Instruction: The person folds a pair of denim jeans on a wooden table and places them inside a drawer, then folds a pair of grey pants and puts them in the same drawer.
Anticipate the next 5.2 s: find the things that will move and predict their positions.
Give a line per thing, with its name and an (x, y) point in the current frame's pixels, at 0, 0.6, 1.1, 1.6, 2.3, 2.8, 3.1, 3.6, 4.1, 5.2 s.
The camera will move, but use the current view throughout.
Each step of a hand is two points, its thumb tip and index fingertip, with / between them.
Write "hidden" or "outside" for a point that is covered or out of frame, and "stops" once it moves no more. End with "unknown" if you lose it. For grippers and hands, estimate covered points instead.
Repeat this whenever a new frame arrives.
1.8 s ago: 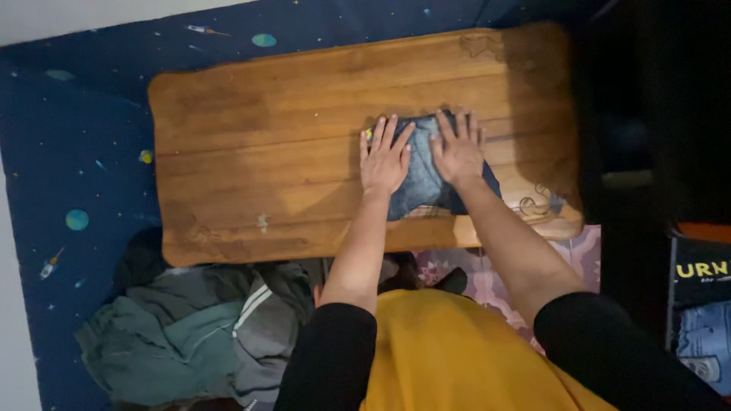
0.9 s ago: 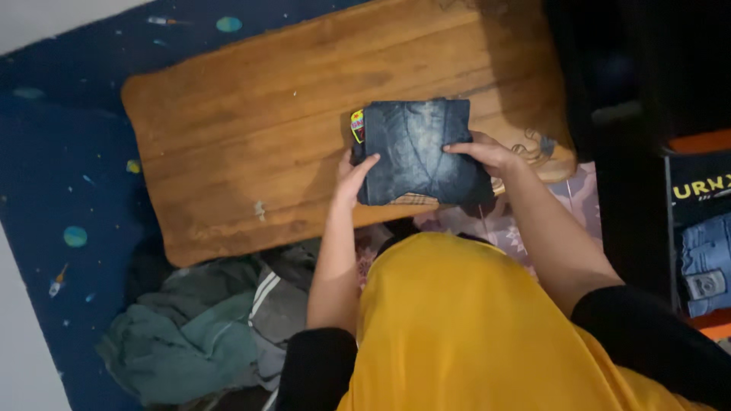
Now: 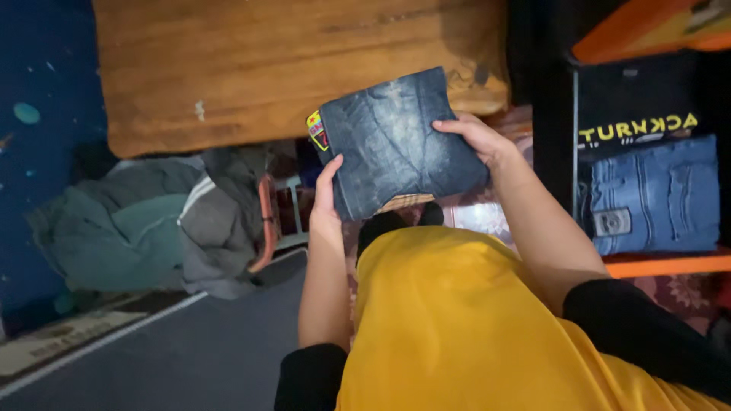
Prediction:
folded dark faded jeans with yellow tag: (397, 144) (437, 239) (494, 281) (560, 230) (543, 120) (553, 138) (571, 134) (545, 140) (545, 140) (596, 136)
left hand: (339, 157)/(354, 154) (365, 246)/(386, 234) (412, 273)/(437, 262) (476, 221)/(499, 214) (488, 118)/(479, 114) (494, 132)/(485, 132) (527, 134)/(496, 113) (539, 156)/(538, 124) (538, 154)/(537, 122) (559, 121)/(558, 97)
right hand: (436, 123)/(426, 121) (499, 234)/(477, 217) (548, 288)/(541, 266) (612, 238)/(599, 221) (593, 117)/(582, 116) (601, 133)/(589, 133) (613, 129)/(612, 122) (546, 149)/(552, 117) (542, 149)/(547, 116) (596, 94)/(619, 68)

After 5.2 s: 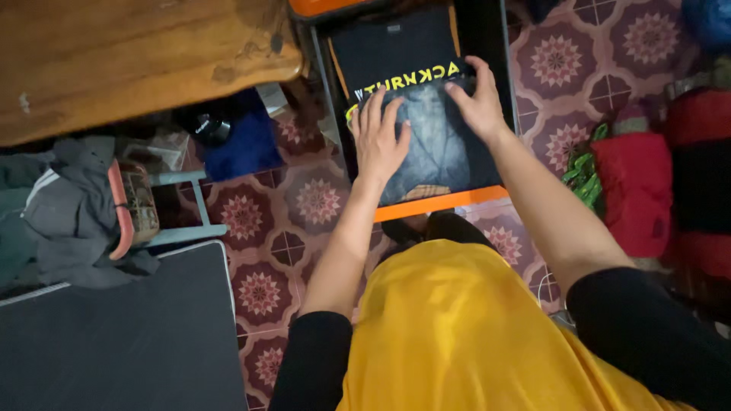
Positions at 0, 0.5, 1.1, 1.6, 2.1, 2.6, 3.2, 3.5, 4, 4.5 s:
folded dark faded jeans with yellow tag: (427, 143) (457, 161) stops
stack of folded black and orange T-shirts: (400, 57) (406, 70) (430, 80) (440, 68) (435, 64) (431, 58) (445, 47) (454, 55) (472, 70) (398, 84)
left hand: (406, 124)/(400, 99) (427, 103)/(412, 70) (416, 104)/(410, 94) (472, 130)/(455, 107) (464, 127)/(454, 103) (457, 121)/(440, 107) (459, 126)/(465, 123) (452, 105)/(476, 99) (375, 112)/(410, 86) (303, 163)/(336, 136)
right hand: (450, 88)/(470, 57) (435, 75)/(463, 39) (462, 72)/(463, 68) (466, 46)/(465, 34) (468, 30)/(470, 27) (467, 28)/(454, 38) (500, 24)/(477, 28) (532, 35)/(504, 37) (562, 43)/(527, 47) (471, 49)/(456, 60)

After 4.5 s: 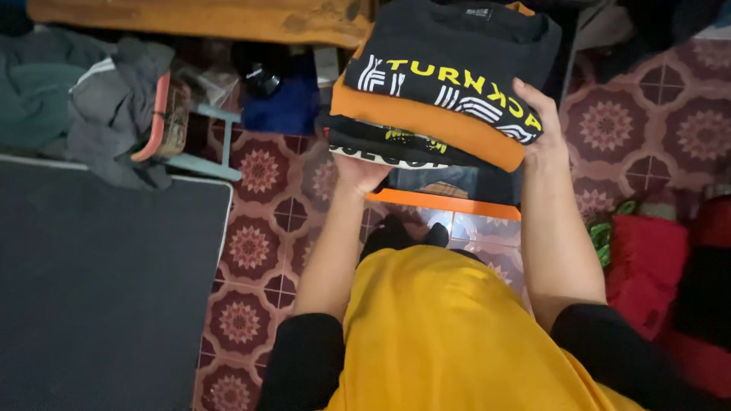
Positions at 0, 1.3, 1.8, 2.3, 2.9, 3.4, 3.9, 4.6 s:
folded dark faded jeans with yellow tag: (445, 180) (445, 180) (445, 180) (445, 180) (445, 180) (445, 180) (483, 122) (491, 124)
stack of folded black and orange T-shirts: (445, 86) outside outside outside stops
left hand: (337, 125)/(375, 113) outside outside outside (385, 102)/(394, 85) (427, 145)/(433, 116) (447, 155)/(419, 107) (451, 113)/(427, 108)
right hand: (518, 83)/(502, 89) outside outside outside (420, 81)/(434, 63) (486, 147)/(528, 118) (505, 137)/(542, 141) (546, 109)/(510, 118)

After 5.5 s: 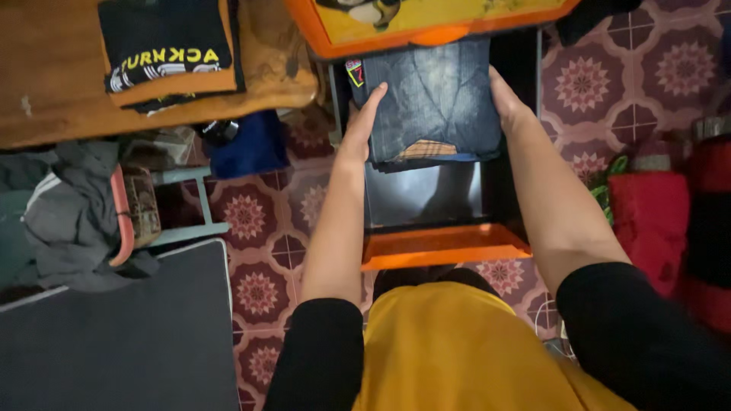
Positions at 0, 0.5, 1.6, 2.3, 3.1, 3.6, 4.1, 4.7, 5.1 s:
folded dark faded jeans with yellow tag: (432, 100) (427, 95) (438, 173) (438, 173) (438, 173) hidden hidden hidden hidden
orange drawer with panda picture: (432, 17) (432, 17) (432, 17) (466, 46) (476, 118) (441, 128) stops
left hand: (384, 88)/(377, 84) (375, 97)/(338, 85) (394, 112)/(391, 96) (407, 102)/(413, 94) (430, 165)/(424, 159) (416, 208)/(412, 183) (309, 263)/(302, 233) (167, 239)/(164, 218) (121, 169)/(126, 157)
right hand: (480, 61)/(455, 75) (499, 68)/(497, 62) (438, 68)/(447, 50) (468, 76)/(452, 82) (485, 146)/(473, 148) (473, 194)/(456, 182) (356, 244)/(346, 222) (201, 180)/(198, 161) (168, 73)/(173, 57)

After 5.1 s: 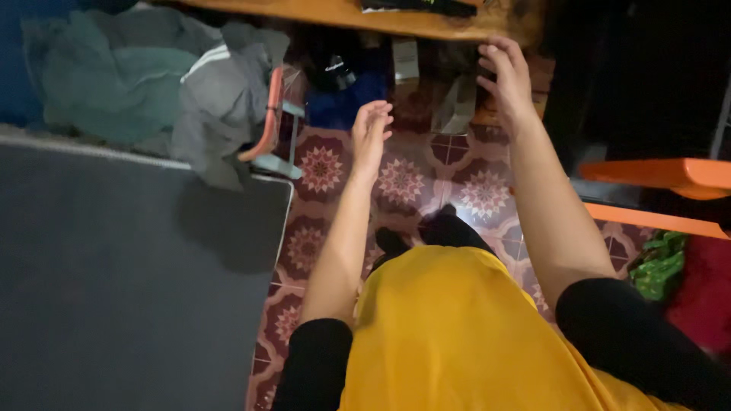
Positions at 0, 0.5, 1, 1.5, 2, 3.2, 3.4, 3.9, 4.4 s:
stack of folded black and orange T-shirts: (417, 6) (417, 6) (417, 6) outside (447, 4) (579, 194) (696, 247) outside outside
left hand: (383, 111)/(385, 102) (394, 20)/outside (385, 7)/outside outside (381, 12)/(388, 23) (451, 192)/(489, 188) (546, 233)/(589, 233) outside outside
right hand: (493, 48)/(490, 37) (480, 21)/outside (485, 25)/(479, 9) outside outside/(498, 8) (709, 189)/(664, 176) outside outside outside

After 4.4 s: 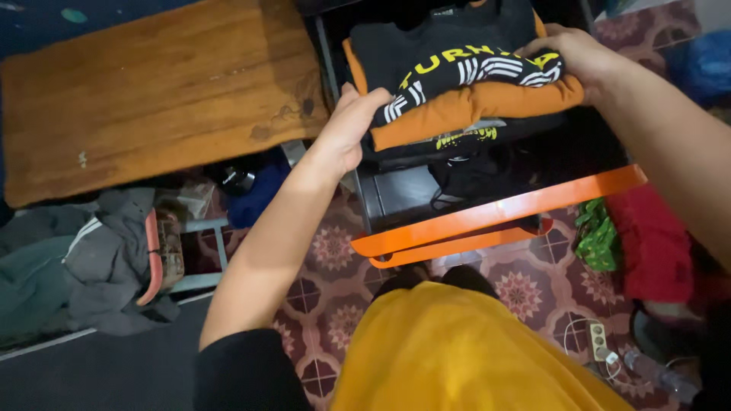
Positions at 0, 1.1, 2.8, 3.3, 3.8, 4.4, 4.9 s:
stack of folded black and orange T-shirts: (459, 78) (424, 46) hidden hidden hidden hidden hidden
orange drawer with panda picture: (503, 212) (503, 212) (479, 188) (461, 158) (446, 131) (444, 121) (456, 123)
left hand: (389, 94)/(377, 84) (388, 78)/(375, 17) (440, 194)/(444, 166) unknown
right hand: (524, 50)/(517, 36) (448, 48)/outside (511, 178)/(494, 160) unknown

